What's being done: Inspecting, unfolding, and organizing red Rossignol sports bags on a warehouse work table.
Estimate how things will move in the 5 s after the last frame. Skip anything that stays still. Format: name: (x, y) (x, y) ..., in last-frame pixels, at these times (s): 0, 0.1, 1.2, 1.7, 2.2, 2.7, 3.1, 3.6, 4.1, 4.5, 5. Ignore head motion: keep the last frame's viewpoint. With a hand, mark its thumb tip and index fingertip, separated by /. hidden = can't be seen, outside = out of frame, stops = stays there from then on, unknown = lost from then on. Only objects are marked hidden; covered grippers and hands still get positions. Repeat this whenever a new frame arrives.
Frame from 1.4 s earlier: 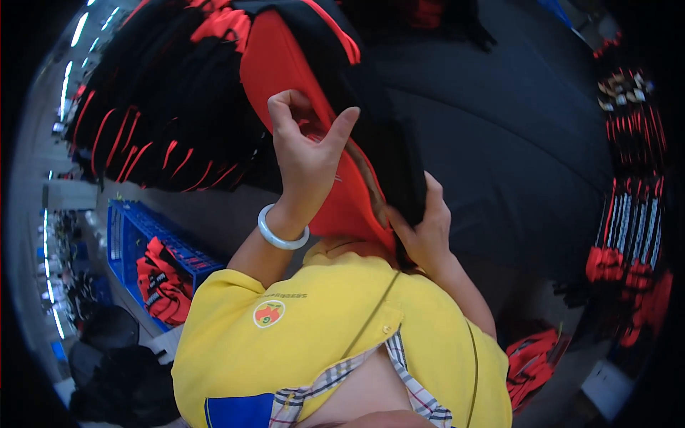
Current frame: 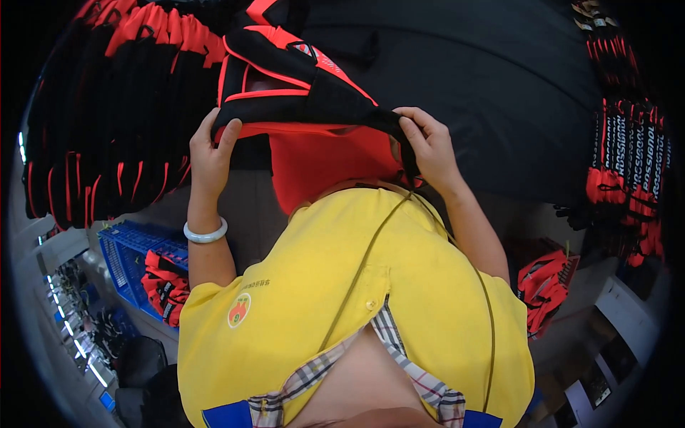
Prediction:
red and black Rossignol sports bag: (319, 112) (319, 116) (356, 94) (391, 103) (393, 100) (407, 113) (425, 118) (426, 118) (440, 126) (418, 124) (380, 96)
left hand: (240, 120)/(234, 117) (241, 124)/(240, 118) (317, 143)/(317, 127) (313, 172)/(306, 141) (398, 180)/(403, 162) (412, 157)/(419, 136) (428, 119)/(376, 85) (377, 134)/(361, 106) (369, 140)/(384, 132) (352, 164)/(375, 147) (324, 106)/(352, 106)
right hand: (401, 124)/(394, 117) (400, 118)/(387, 120) outside (516, 35)/(513, 28) (484, 60)/(492, 31) (448, 168)/(452, 130) (424, 187)/(410, 153) (415, 184)/(396, 168) (404, 114)/(424, 76) (339, 58)/outside (386, 192)/(375, 173)

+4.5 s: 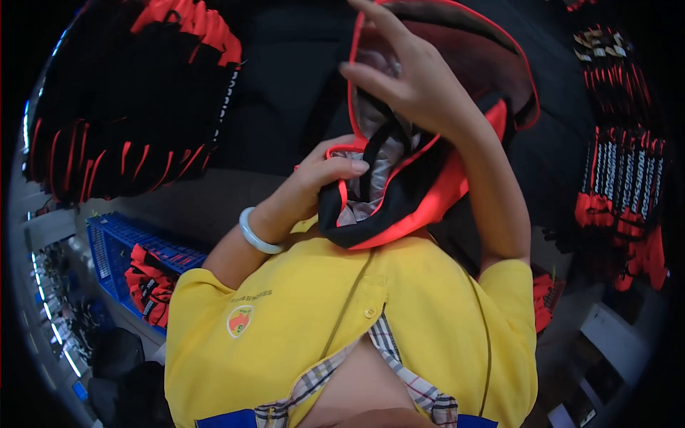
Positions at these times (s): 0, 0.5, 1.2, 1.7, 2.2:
red and black Rossignol sports bag: (423, 134) (386, 109) (436, 141) (446, 139) (348, 52)
left hand: (360, 165)/(381, 153) (335, 112)/(360, 115) (402, 126)/(420, 132) (406, 116)/(424, 122) (278, 65)/(294, 35)
right hand: (362, 66)/(368, 8) (383, 202)/(374, 183) (443, 260)/(411, 242) (427, 262)/(427, 261) (552, 210)/(544, 205)

